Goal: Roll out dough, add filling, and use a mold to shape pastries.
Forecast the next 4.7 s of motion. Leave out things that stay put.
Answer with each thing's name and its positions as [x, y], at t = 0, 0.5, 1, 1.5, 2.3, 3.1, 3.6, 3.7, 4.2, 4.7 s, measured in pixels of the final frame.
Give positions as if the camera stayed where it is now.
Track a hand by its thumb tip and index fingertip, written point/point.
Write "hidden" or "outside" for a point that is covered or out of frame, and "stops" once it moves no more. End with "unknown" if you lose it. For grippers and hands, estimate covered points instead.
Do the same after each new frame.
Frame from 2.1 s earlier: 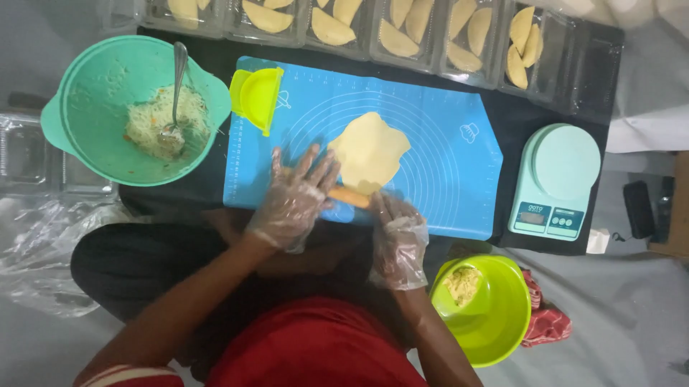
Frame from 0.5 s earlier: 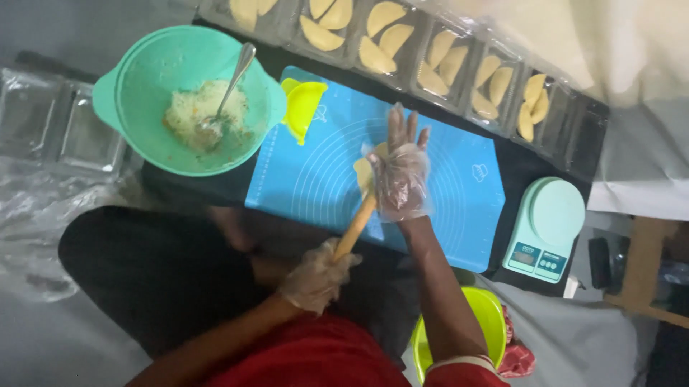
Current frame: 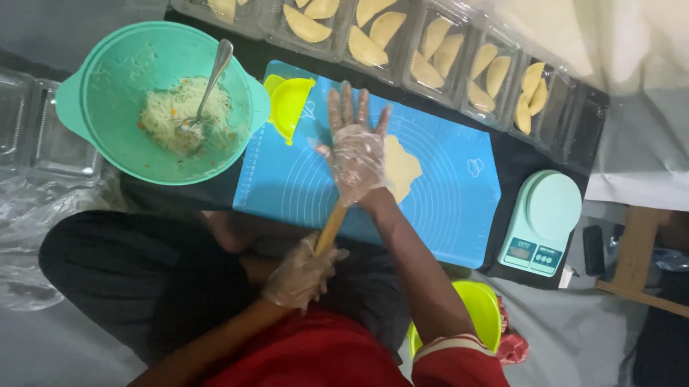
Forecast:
wooden rolling pin: [338, 213] [364, 213] [337, 216] [370, 207] [415, 222] [398, 207] [441, 198] [437, 192] [427, 207] [426, 227]
left hand: [335, 250]/[334, 246] [359, 251]/[359, 249] [336, 252]/[333, 246] [344, 248]/[339, 236] [403, 280]/[399, 276] [392, 268]/[395, 262] [422, 169]/[415, 144] [423, 165]/[420, 135] [384, 199]/[400, 165] [360, 242]/[394, 203]
right hand: [314, 146]/[329, 87] [361, 151]/[393, 104] [305, 147]/[335, 86] [339, 152]/[353, 99] [416, 191]/[458, 160] [394, 204]/[441, 171] [400, 190]/[412, 167] [398, 182]/[409, 160] [395, 186]/[402, 184] [394, 217]/[402, 206]

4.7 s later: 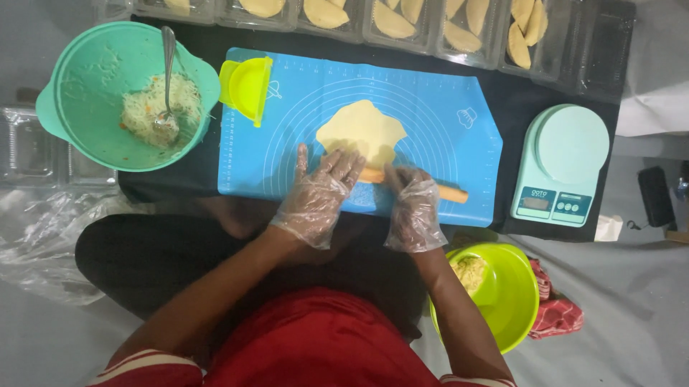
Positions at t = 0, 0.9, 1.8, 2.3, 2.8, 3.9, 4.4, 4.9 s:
wooden rolling pin: [407, 183] [458, 172] [460, 160] stops
flat dough sheet: [362, 133] [362, 133] [362, 133] [362, 133] [362, 133] [357, 141] [349, 143] [352, 149]
lime green pastry mold: [245, 88] [244, 82] [290, 207] [269, 173] [299, 176] [274, 157] [279, 138] [295, 115]
left hand: [336, 207]/[363, 161] [293, 113]/[261, 63] [298, 209]/[284, 170] [283, 162]/[274, 131] [300, 162]/[298, 136] [263, 151]/[251, 136] [264, 131]/[253, 121] [265, 102]/[263, 96]
right hand: [383, 182]/[391, 170] [451, 188]/[460, 177] [282, 203]/[295, 173] [361, 206]/[363, 172] [387, 198]/[395, 195] [366, 102]/[379, 92] [358, 116]/[369, 103] [364, 122]/[373, 119]

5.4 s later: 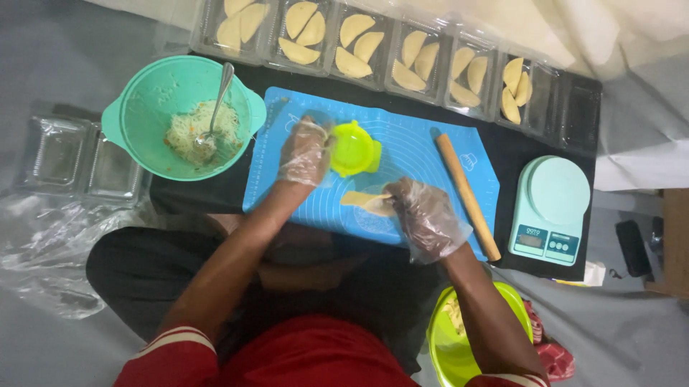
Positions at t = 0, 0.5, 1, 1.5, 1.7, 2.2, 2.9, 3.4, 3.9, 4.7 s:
flat dough sheet: [371, 202] [366, 188] [347, 148] [348, 144] [347, 143] [350, 142] [352, 146] [348, 152] [338, 163] [316, 177]
lime green pastry mold: [351, 149] [349, 151] [349, 151] [349, 151] [349, 151] [349, 151] [334, 159] [324, 165] [338, 185] [286, 191]
left hand: [342, 145]/[335, 134] [355, 189]/[357, 178] [331, 135]/[333, 129] [327, 130]/[329, 127] [327, 143]/[327, 130] [333, 172]/[337, 168] [344, 174]/[343, 128] [339, 180]/[329, 124] [327, 184]/[318, 141] [282, 217]/[279, 204]
right hand: [387, 200]/[385, 193] [385, 174]/[381, 167] [362, 119]/[363, 119] [371, 112]/[379, 115] [374, 148]/[387, 139] [354, 172]/[363, 175] [346, 181]/[372, 139] [355, 185]/[376, 134] [355, 190]/[364, 145] [322, 212]/[342, 151]

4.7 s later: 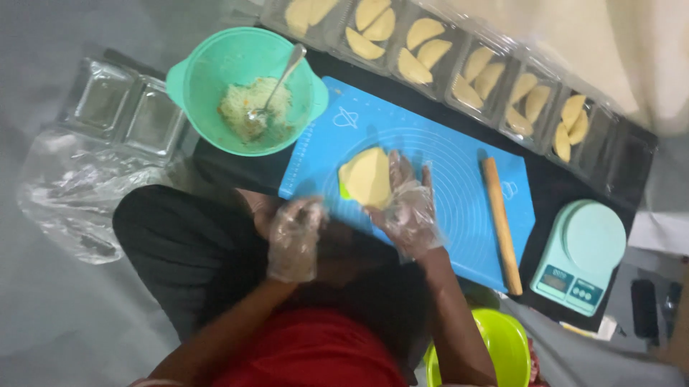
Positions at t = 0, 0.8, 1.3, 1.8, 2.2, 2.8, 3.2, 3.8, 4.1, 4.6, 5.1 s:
flat dough sheet: [367, 177] [290, 205] [270, 196] [264, 184] [266, 186] [260, 188] [262, 191] [259, 192] [261, 192] [259, 193] [268, 193]
lime green pastry mold: [353, 189] [229, 174] [197, 149] [181, 137] [173, 141] [164, 148] [165, 155] [178, 153] [181, 152] [181, 157] [196, 164]
metal spoon: [277, 88] [274, 97] [269, 91] [263, 106] [283, 121] [305, 129] [302, 129] [270, 97] [250, 107] [275, 116] [302, 103]
left hand: [318, 208]/[318, 195] [268, 198]/[291, 195] [247, 190]/[274, 186] [234, 178]/[260, 173] [235, 179]/[261, 174] [233, 179]/[257, 174] [232, 182]/[256, 178] [231, 187]/[252, 181] [232, 186]/[254, 181] [231, 187]/[251, 179] [239, 185]/[258, 179]
right hand: [358, 212]/[391, 156] [274, 44]/[270, 40] [277, 55]/[272, 49] [270, 97]/[267, 90] [300, 107]/[288, 96] [310, 111]/[313, 102] [310, 118]/[302, 117] [297, 64]/[280, 62] [270, 87]/[270, 89] [280, 105]/[275, 107] [314, 94]/[312, 95]

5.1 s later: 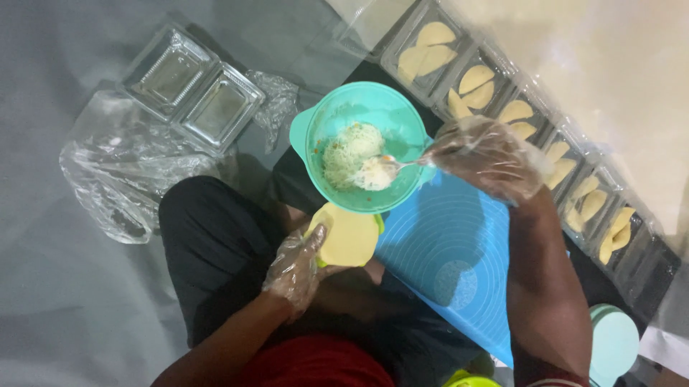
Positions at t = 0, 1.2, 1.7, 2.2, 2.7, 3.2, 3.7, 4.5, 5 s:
flat dough sheet: [346, 236] [397, 229] [403, 252] [433, 270] [443, 253] hidden hidden hidden hidden
lime green pastry mold: [352, 234] [398, 235] [407, 253] [434, 274] [466, 269] [486, 250] [482, 232] [470, 239] [479, 251]
metal spoon: [409, 162] [437, 212] [398, 158] stops
left hand: [325, 224]/[334, 216] [369, 225]/[380, 215] [383, 243]/[383, 230] [421, 261]/[430, 255] [477, 265]/[457, 231] [488, 253]/[478, 231] [490, 247]/[477, 229] [479, 255]/[472, 237] [492, 262]/[481, 239]
right hand: [429, 160]/[423, 159] [453, 239]/[469, 241] [474, 201]/[470, 202] [449, 268]/[450, 254] [513, 312]/[515, 280] [552, 254]/[519, 239] [542, 236]/[510, 229] [506, 222]/[489, 229] [532, 241]/[488, 234]

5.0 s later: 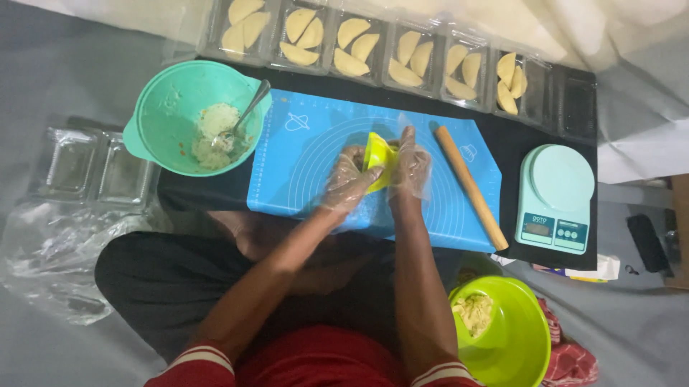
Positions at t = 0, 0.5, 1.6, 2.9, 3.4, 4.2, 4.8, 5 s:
lime green pastry mold: [378, 161] [376, 170] [380, 207] [364, 255] [371, 244] [405, 229] [372, 204] [372, 200]
excess dough trimmings: hidden hidden [411, 215] [392, 242] [559, 323] hidden hidden hidden
left hand: [388, 163]/[377, 151] [378, 153]/[368, 148] [389, 196]/[379, 176] [371, 247]/[376, 233] [369, 244]/[379, 223] [420, 231]/[400, 209] [398, 198]/[384, 189] [394, 194]/[380, 187]
right hand: [407, 125]/[382, 143] [422, 141]/[408, 135] [413, 212]/[412, 208] [391, 249]/[386, 238] [559, 325]/[561, 308] [439, 230]/[424, 225] [390, 186]/[393, 189] [396, 197]/[399, 201]

